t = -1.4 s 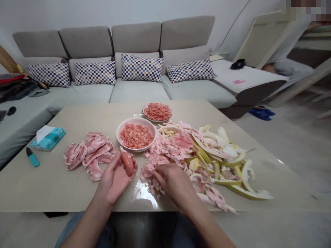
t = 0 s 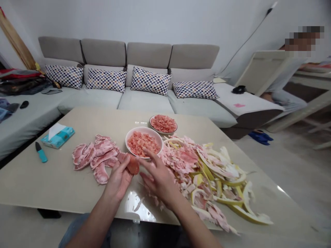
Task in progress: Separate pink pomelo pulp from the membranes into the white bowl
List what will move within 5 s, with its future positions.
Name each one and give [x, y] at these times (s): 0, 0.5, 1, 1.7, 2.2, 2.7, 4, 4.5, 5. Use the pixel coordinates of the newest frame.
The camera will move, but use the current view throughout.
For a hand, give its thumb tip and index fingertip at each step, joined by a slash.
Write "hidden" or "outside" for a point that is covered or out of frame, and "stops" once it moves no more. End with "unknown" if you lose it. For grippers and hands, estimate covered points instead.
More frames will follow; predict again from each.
pink pomelo segment: [130, 163] [134, 160] [134, 159] [127, 142] [140, 143] [135, 146] [139, 146] stops
left hand: [131, 158]/[130, 156] [140, 162]/[134, 155] [144, 164]/[136, 158] [137, 143]/[129, 142] [150, 142]/[143, 142] [144, 144]/[139, 143] [148, 146]/[143, 147] stops
right hand: [143, 169]/[136, 156] [149, 163]/[148, 159] [147, 166]/[145, 165] [148, 145]/[147, 147] [150, 141]/[149, 144] [151, 141]/[148, 142] [150, 148]/[147, 146] [149, 149]/[147, 147] [150, 151]/[146, 147]

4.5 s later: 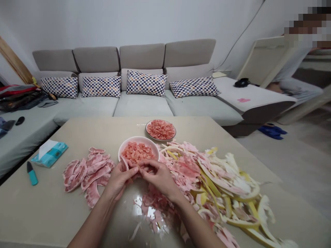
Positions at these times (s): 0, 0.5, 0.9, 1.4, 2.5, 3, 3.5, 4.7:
left hand: [139, 167]/[132, 168] [139, 167]/[132, 168] [139, 167]/[135, 169] [129, 157]/[127, 156] [138, 171]/[134, 163] [135, 168]/[130, 162] [133, 168]/[129, 161] [139, 172]/[132, 165]
right hand: [139, 170]/[137, 166] [141, 171]/[136, 166] [143, 170]/[139, 166] [149, 160]/[145, 157] [143, 168]/[140, 166] [146, 165]/[143, 161] [142, 165]/[141, 157] [141, 176]/[139, 172]

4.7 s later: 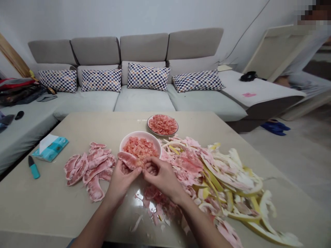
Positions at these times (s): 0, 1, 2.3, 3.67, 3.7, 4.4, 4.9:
left hand: [142, 167]/[134, 160] [140, 167]/[134, 160] [135, 163]/[132, 159] [135, 162]/[133, 160] [135, 162]/[133, 160] [137, 167]/[134, 165] [136, 164]/[132, 163]
right hand: [143, 170]/[141, 167] [144, 168]/[142, 163] [152, 160]/[146, 151] [144, 163]/[141, 162] [144, 163]/[141, 161] [153, 159]/[149, 157] [150, 160]/[146, 156]

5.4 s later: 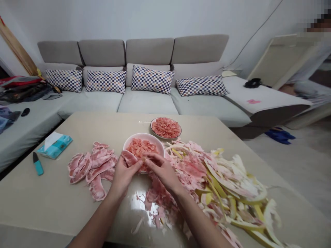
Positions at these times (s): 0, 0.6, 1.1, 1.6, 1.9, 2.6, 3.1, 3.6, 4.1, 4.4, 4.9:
pink pomelo segment: [131, 159] [130, 153] [135, 154] [138, 157] [137, 156] [132, 156] [130, 156] [137, 161] [134, 159] [129, 157] [133, 158]
left hand: [142, 159]/[135, 156] [138, 152]/[135, 153] [140, 156]/[141, 157] [143, 160]/[141, 157] [144, 160]/[141, 157] [139, 157]/[138, 155] [136, 158]/[135, 156] [144, 165]/[143, 164] [142, 163]/[138, 160] [137, 158]/[134, 157] [138, 158]/[137, 157]
right hand: [145, 159]/[143, 155] [153, 156]/[150, 148] [153, 158]/[149, 157] [149, 161]/[145, 158] [150, 160]/[146, 159] [157, 158]/[156, 165] [152, 187]/[148, 189] [148, 169]/[146, 161] [152, 157]/[148, 158] [149, 157]/[148, 149] [144, 162]/[142, 158]

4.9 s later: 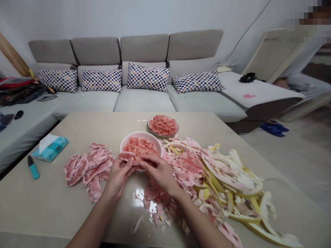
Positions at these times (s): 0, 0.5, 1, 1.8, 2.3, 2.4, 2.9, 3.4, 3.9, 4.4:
pink pomelo segment: [129, 158] [128, 158] [123, 156] [129, 159] [127, 159] [128, 158] [133, 164] [134, 163] [135, 164] [135, 166]
left hand: [134, 158]/[133, 157] [134, 158]/[133, 157] [131, 156]/[130, 155] [135, 158]/[135, 159] [133, 159]/[130, 157] [134, 160]/[130, 155] [140, 167]/[139, 158] stops
right hand: [141, 162]/[138, 158] [142, 161]/[140, 157] [146, 154]/[144, 152] [140, 165]/[137, 159] [142, 162]/[138, 159] [142, 160]/[138, 156] [145, 154]/[140, 152] [142, 162]/[139, 156] [146, 157]/[142, 156] [148, 153]/[147, 159]

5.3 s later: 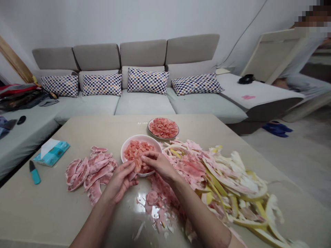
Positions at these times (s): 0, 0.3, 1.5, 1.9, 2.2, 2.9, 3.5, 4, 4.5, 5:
pink pomelo segment: [136, 166] [134, 168] [134, 166] [130, 165] [132, 169] [137, 165] [137, 166] [144, 177] hidden hidden
left hand: [137, 165]/[137, 164] [136, 164]/[135, 163] [134, 165]/[135, 159] [132, 159]/[132, 160] [134, 158]/[135, 169] [141, 164]/[143, 165] [135, 165]/[138, 169] [147, 179]/[156, 178] [151, 182]/[154, 187] [143, 166]/[141, 165]
right hand: [142, 157]/[141, 158] [144, 154]/[142, 154] [144, 155]/[143, 156] [143, 156]/[142, 155] [145, 154]/[143, 155] [144, 159]/[142, 155] [142, 165]/[140, 165] [150, 160]/[146, 154] [149, 160]/[146, 155] [147, 162]/[146, 153]

